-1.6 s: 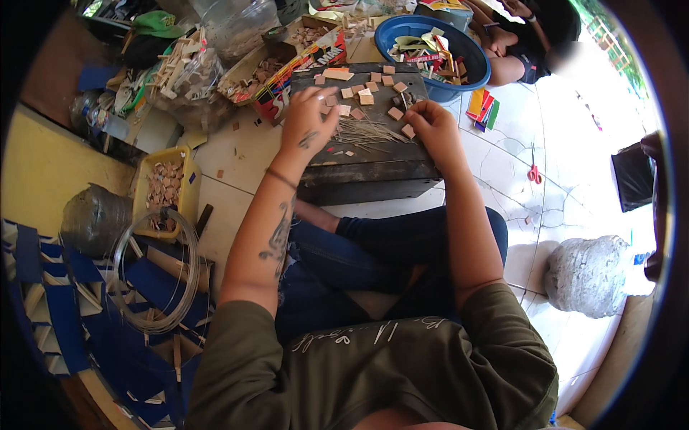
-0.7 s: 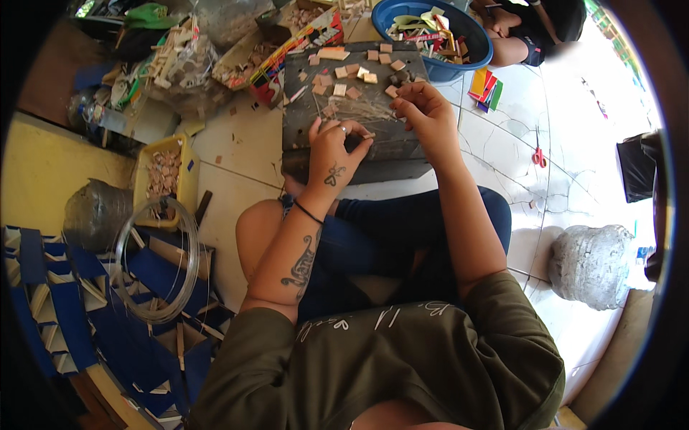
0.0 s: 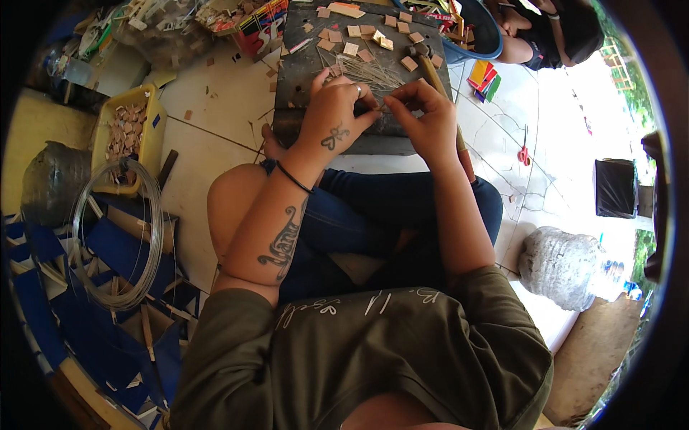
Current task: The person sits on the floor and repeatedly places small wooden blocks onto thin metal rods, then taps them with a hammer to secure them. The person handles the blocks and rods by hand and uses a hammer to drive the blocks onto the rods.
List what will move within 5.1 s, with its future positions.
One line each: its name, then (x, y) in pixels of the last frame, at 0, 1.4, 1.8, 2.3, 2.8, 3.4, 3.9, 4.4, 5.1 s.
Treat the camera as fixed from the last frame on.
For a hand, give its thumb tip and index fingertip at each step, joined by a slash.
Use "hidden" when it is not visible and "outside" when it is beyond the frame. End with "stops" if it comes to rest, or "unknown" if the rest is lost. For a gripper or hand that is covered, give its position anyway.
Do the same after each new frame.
wooden-handled hammer: (437, 84) (443, 122) (446, 155) (446, 150) (452, 149) (448, 80) (429, 52) (451, 76) (451, 76)
small square wooden block: (378, 109) (382, 99) (381, 97) (380, 97) (379, 97) (343, 91) hidden hidden hidden
thin metal rod: (383, 103) (386, 91) (386, 90) (385, 89) (385, 89) (351, 97) hidden hidden hidden
thin metal rod: hidden hidden hidden hidden hidden hidden hidden (410, 76) (384, 87)
right hand: (386, 102)/(394, 99) (466, 166)/(461, 136) (463, 196)/(463, 158) (464, 193)/(465, 155) (462, 192)/(463, 153) (452, 108)/(454, 85) (398, 83)/(404, 74) (416, 69)/(417, 66) (397, 86)/(398, 80)

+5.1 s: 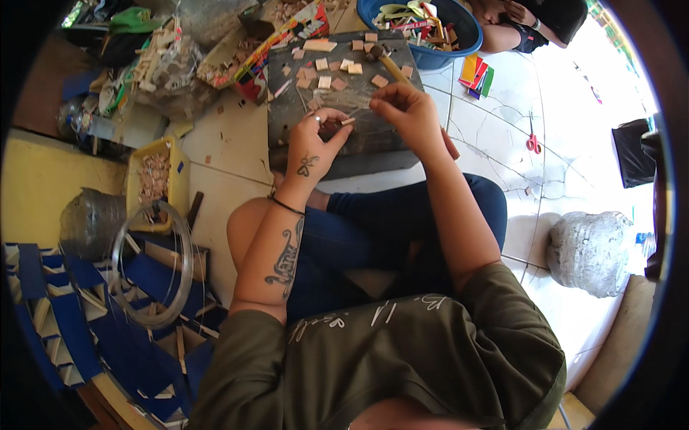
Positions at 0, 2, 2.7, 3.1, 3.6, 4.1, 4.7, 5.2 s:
small square wooden block: (348, 121) (352, 133) (351, 132) (348, 132) (348, 132) (346, 130) (354, 135) (353, 134)
thin metal rod: (361, 110) (353, 128) (351, 123) (346, 126) hidden hidden (354, 131) (357, 129)
left hand: (346, 125)/(343, 117) (355, 137)/(349, 130) (355, 138)/(349, 130) (350, 139)/(343, 130) (351, 135)/(345, 130) (348, 134)/(341, 131) (356, 139)/(349, 136) (353, 137)/(346, 133)
right hand: (371, 105)/(372, 99) (358, 124)/(359, 117) (356, 130)/(357, 123) (350, 129)/(350, 122) (385, 140)/(381, 135) (402, 137)/(400, 128) (358, 124)/(363, 117) (365, 125)/(367, 119)

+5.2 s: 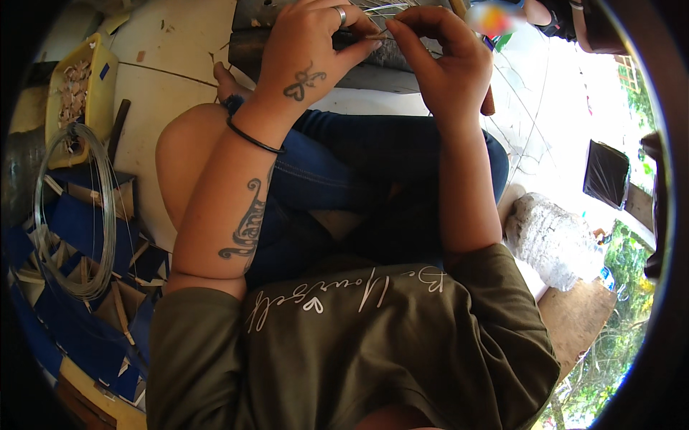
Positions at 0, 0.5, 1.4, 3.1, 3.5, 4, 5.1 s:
wooden-handled hammer: (461, 13) (461, 13) (467, 19) (474, 27) (463, 33) stops
small square wooden block: (376, 37) (375, 35) (381, 19) (380, 19) (375, 36) (350, 56) (346, 52)
thin metal rod: (383, 31) (381, 30) (388, 8) (385, 8) (377, 22) (352, 40) (358, 43)
left hand: (374, 41)/(367, 33) (372, 42)/(365, 32) (384, 29)/(370, 29) (387, 29)/(379, 26) (376, 44)/(366, 42) (355, 65)/(349, 56) (350, 53)/(353, 62)
right hand: (398, 30)/(405, 24) (387, 25)/(396, 15) (480, 61)/(477, 45) (485, 67)/(492, 41) (386, 36)/(393, 21) (360, 43)/(366, 39) (377, 32)/(368, 50)

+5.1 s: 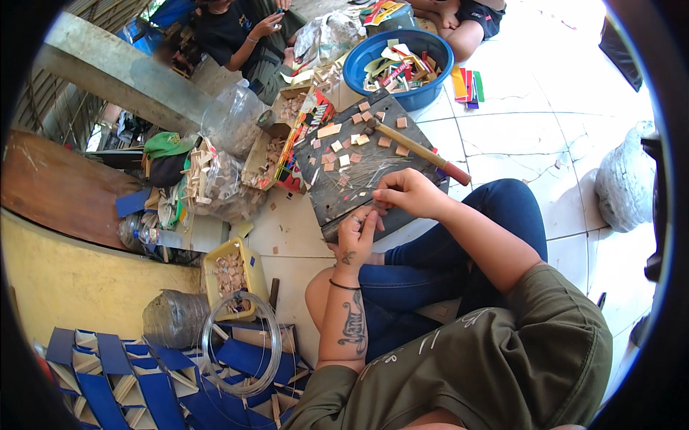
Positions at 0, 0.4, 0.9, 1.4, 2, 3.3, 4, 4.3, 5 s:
wooden-handled hammer: (417, 148) (417, 148) (416, 147) (405, 143) (411, 182) (410, 128) (409, 138) stops
small square wooden block: (374, 211) (376, 210) (379, 183) (377, 177) (377, 177) (372, 181) hidden hidden hidden
thin metal rod: (374, 203) (376, 204) (372, 180) (374, 173) (374, 173) (373, 177) hidden hidden hidden
thin metal rod: hidden hidden hidden hidden hidden hidden hidden (378, 144) (406, 105)
left hand: (374, 210)/(382, 212) (382, 211)/(380, 205) (380, 183)/(376, 182) (380, 178)/(378, 180) (380, 177)/(378, 180) (374, 181)/(368, 180) (222, 261)/(203, 254) (299, 180)/(291, 162) (356, 125)/(351, 122)
right hand: (373, 195)/(380, 203) (380, 197)/(383, 194) (428, 164)/(430, 144) (433, 171)/(425, 149) (459, 211)/(435, 182) (424, 143)/(413, 121) (379, 161)/(377, 156) (381, 139)/(383, 138) (409, 100)/(404, 98)

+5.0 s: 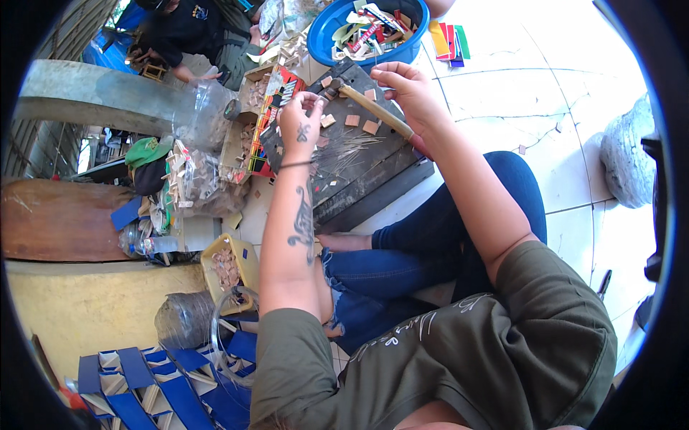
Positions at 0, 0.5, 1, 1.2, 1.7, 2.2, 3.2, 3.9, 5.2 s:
wooden-handled hammer: (381, 113) (381, 113) (381, 113) (381, 113) (381, 113) (381, 113) (368, 184) (367, 185) (374, 129)
small square wooden block: (322, 100) (359, 175) (361, 176) (361, 175) (362, 175) (355, 175) (359, 170) (360, 170) (349, 174)
thin metal rod: (371, 76) (347, 154) (352, 155) (351, 160) (355, 172) (349, 172) (352, 165) (353, 164) (345, 171)
left hand: (322, 103)/(317, 101) (362, 179)/(354, 176) (364, 179)/(356, 173) (364, 179)/(357, 175) (365, 179)/(357, 177) (362, 173)/(356, 172) (358, 171)/(357, 173) (358, 171)/(356, 173) (351, 179)/(351, 176)
right hand: (373, 71)/(368, 68) (358, 157)/(359, 152) (360, 155)/(364, 151) (358, 159)/(363, 156) (359, 168)/(361, 162) (354, 173)/(358, 161) (448, 204)/(413, 174) (450, 208)/(414, 180) (344, 169)/(352, 167)

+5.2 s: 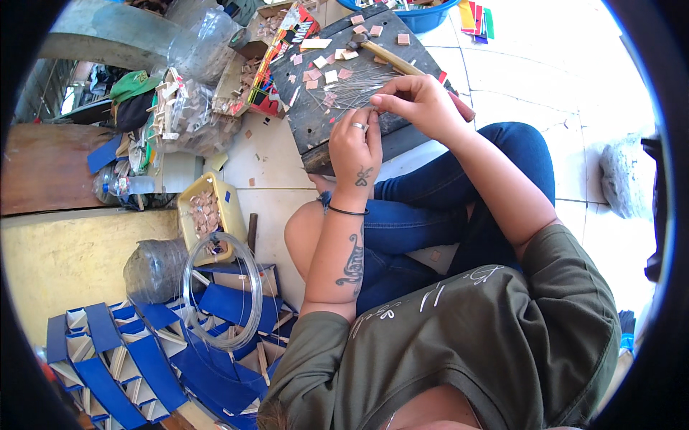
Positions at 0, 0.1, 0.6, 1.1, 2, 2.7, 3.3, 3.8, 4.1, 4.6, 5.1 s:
wooden-handled hammer: (409, 68) (409, 68) (409, 68) (409, 68) (413, 58) (426, 117) (426, 105) (415, 51) (388, 48) stops
small square wooden block: (372, 110) (373, 111) (375, 117) (381, 120) (378, 107) (378, 105) (379, 105) (317, 114) hidden hidden hidden
thin metal rod: (369, 104) (369, 103) (377, 101) (380, 105) (373, 101) (374, 99) (374, 99) (316, 108) hidden hidden hidden
thin metal rod: hidden hidden hidden hidden hidden hidden hidden hidden hidden (366, 73) (377, 83)
left hand: (374, 114)/(374, 112) (373, 115)/(373, 114) (373, 115)/(378, 120) (381, 116)/(389, 121) (380, 107)/(378, 110) (378, 107)/(377, 109) (376, 107)/(376, 109) (317, 119)/(313, 115) (203, 211)/(199, 209) (228, 155)/(212, 143) (370, 64)/(366, 53)
right hand: (372, 101)/(376, 102) (372, 99)/(377, 101) (376, 93)/(377, 99) (380, 92)/(379, 101) (450, 103)/(440, 79) (486, 153)/(462, 112) (489, 154)/(469, 114) (444, 74)/(433, 51) (401, 85)/(393, 63) (370, 68)/(374, 66) (386, 81)/(385, 69)

